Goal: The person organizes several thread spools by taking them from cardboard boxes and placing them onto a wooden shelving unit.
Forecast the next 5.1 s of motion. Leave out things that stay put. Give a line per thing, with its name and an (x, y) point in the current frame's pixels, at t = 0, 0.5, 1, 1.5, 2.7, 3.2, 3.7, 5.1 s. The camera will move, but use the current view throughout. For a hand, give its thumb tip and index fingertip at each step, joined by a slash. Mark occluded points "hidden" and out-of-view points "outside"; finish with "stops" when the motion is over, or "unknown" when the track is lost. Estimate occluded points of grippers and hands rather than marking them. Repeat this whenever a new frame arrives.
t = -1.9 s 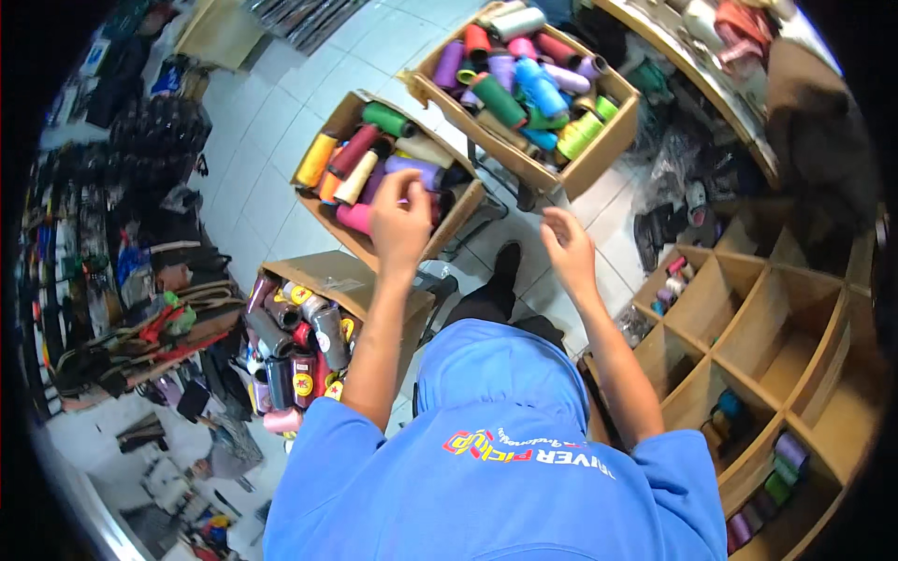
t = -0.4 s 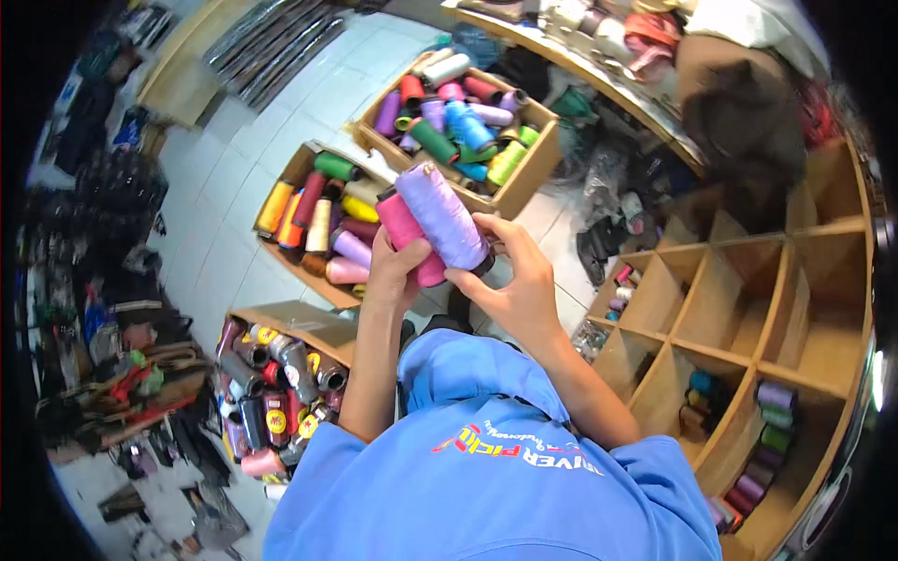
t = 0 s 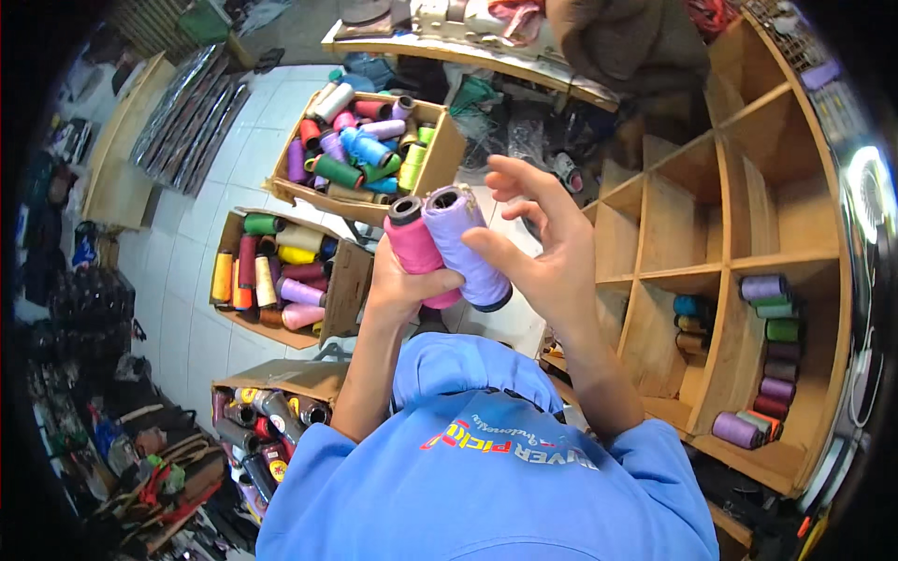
lavender thread spool: (467, 248) (535, 254) (564, 265) (565, 273) (556, 270) (565, 268) (565, 277) (560, 268)
bright pink thread spool: (420, 252) (479, 248) (516, 254) (524, 256) (522, 256) (532, 262) (508, 256) (483, 259)
left hand: (461, 277)/(442, 206) (525, 276)/(499, 206) (551, 283)/(535, 223) (551, 284)/(544, 231) (547, 280)/(536, 229) (545, 282)/(539, 234) (538, 284)/(522, 229) (520, 275)/(492, 229)
right hand: (467, 234)/(497, 168) (561, 204)/(551, 190) (614, 205)/(577, 204) (594, 219)/(567, 213) (583, 221)/(565, 218) (597, 220)/(599, 215) (591, 269)/(586, 245) (598, 251)/(586, 243)

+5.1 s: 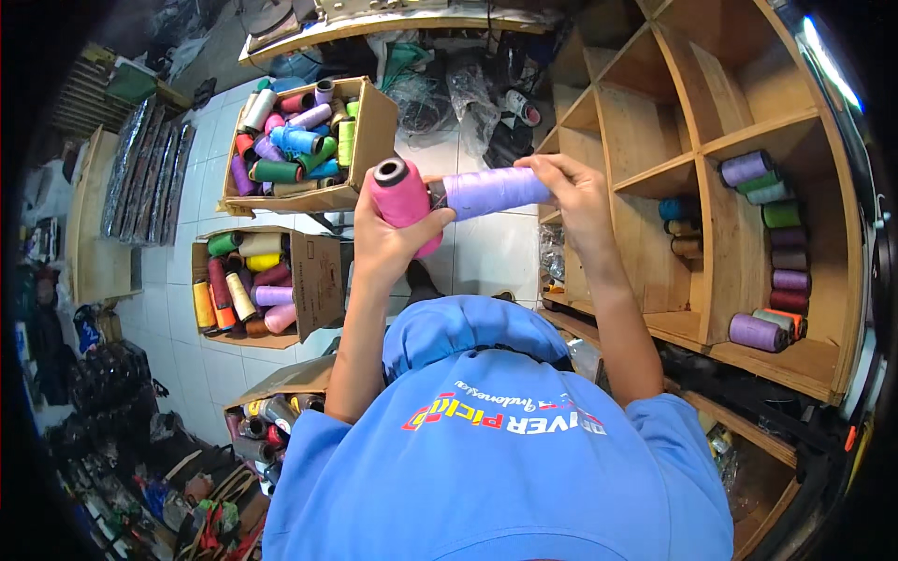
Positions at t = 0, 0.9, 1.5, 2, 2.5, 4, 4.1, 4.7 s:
lavender thread spool: (491, 191) (432, 234) (432, 232) (438, 229) (447, 236) (446, 230) (444, 228) (466, 206)
bright pink thread spool: (404, 205) (347, 275) (352, 282) (355, 274) (372, 284) (361, 285) (360, 282) (375, 257)
left hand: (450, 210)/(410, 173) (402, 267)/(345, 237) (400, 272)/(345, 239) (409, 267)/(349, 236) (423, 275)/(364, 245) (420, 269)/(352, 247) (421, 267)/(352, 246) (432, 248)/(369, 217)
right hand: (532, 162)/(520, 158) (466, 175)/(455, 176) (495, 184)/(474, 166) (493, 178)/(489, 190) (481, 175)/(483, 184) (502, 183)/(491, 182) (503, 186)/(490, 179) (521, 167)/(511, 165)

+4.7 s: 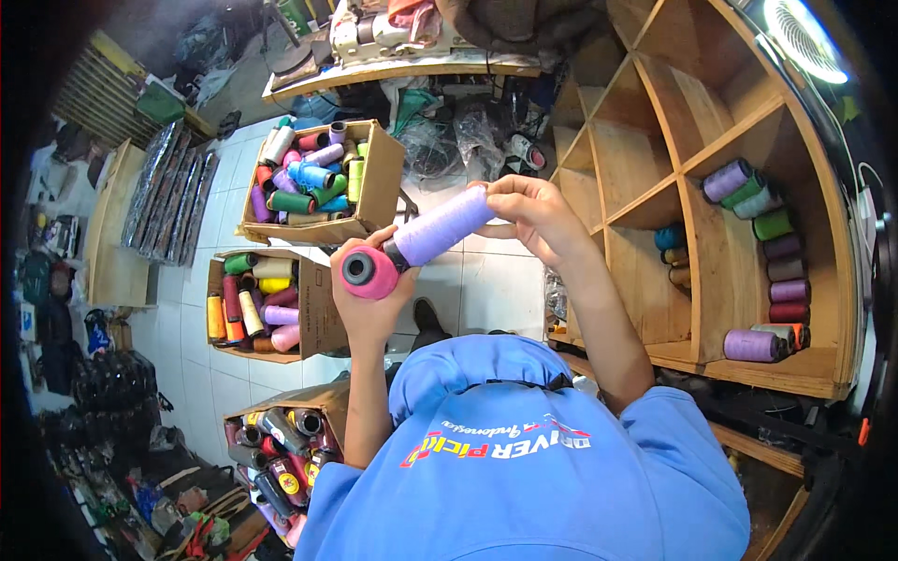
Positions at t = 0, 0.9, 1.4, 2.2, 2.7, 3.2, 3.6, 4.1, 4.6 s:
lavender thread spool: (443, 226) (541, 233) (574, 234) (679, 292) (682, 280) stops
bright pink thread spool: (368, 272) (471, 253) (527, 282) (629, 329) (588, 339) (595, 327) (623, 338) (702, 320) (708, 318)
left hand: (418, 267)/(364, 237) (505, 266)/(487, 232) (551, 285)/(543, 257) (623, 319)/(617, 294) (593, 329)/(588, 306) (598, 318)/(594, 294) (606, 327)/(615, 287) (596, 325)/(606, 279) (577, 324)/(586, 282)
right hand: (495, 193)/(488, 192) (571, 258)/(568, 253) (608, 289)/(614, 290) (705, 307)/(708, 315) (712, 293)/(717, 298) (698, 300)/(697, 308) (617, 304)/(624, 296) (698, 298)/(709, 303) (695, 296)/(711, 302)

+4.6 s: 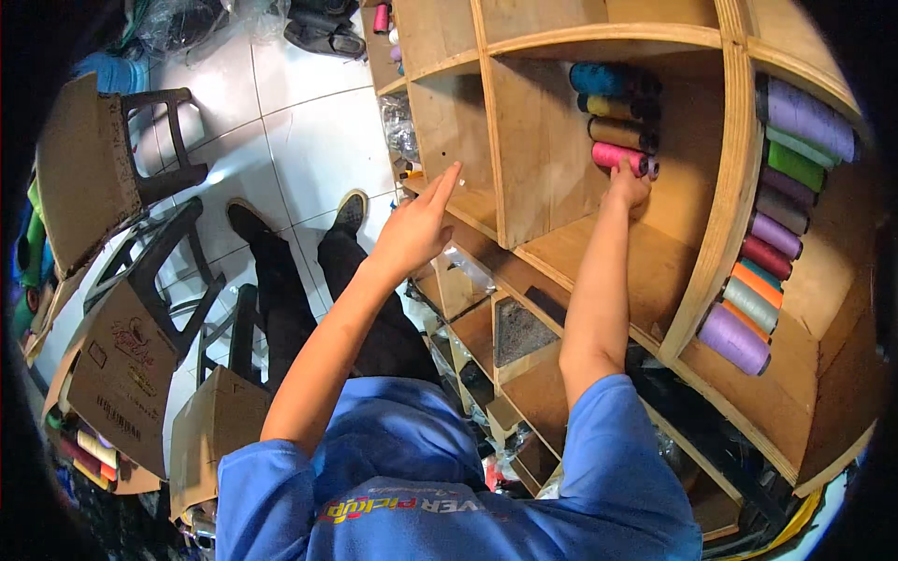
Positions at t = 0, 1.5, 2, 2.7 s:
bright pink thread spool: (619, 157) hidden hidden (532, 560)
left hand: (448, 227)/(455, 159) (78, 413)/(77, 427) (101, 421)/(97, 429) unknown
right hand: (619, 151)/(639, 159) (64, 409)/(50, 403) (59, 392)/(52, 389) unknown

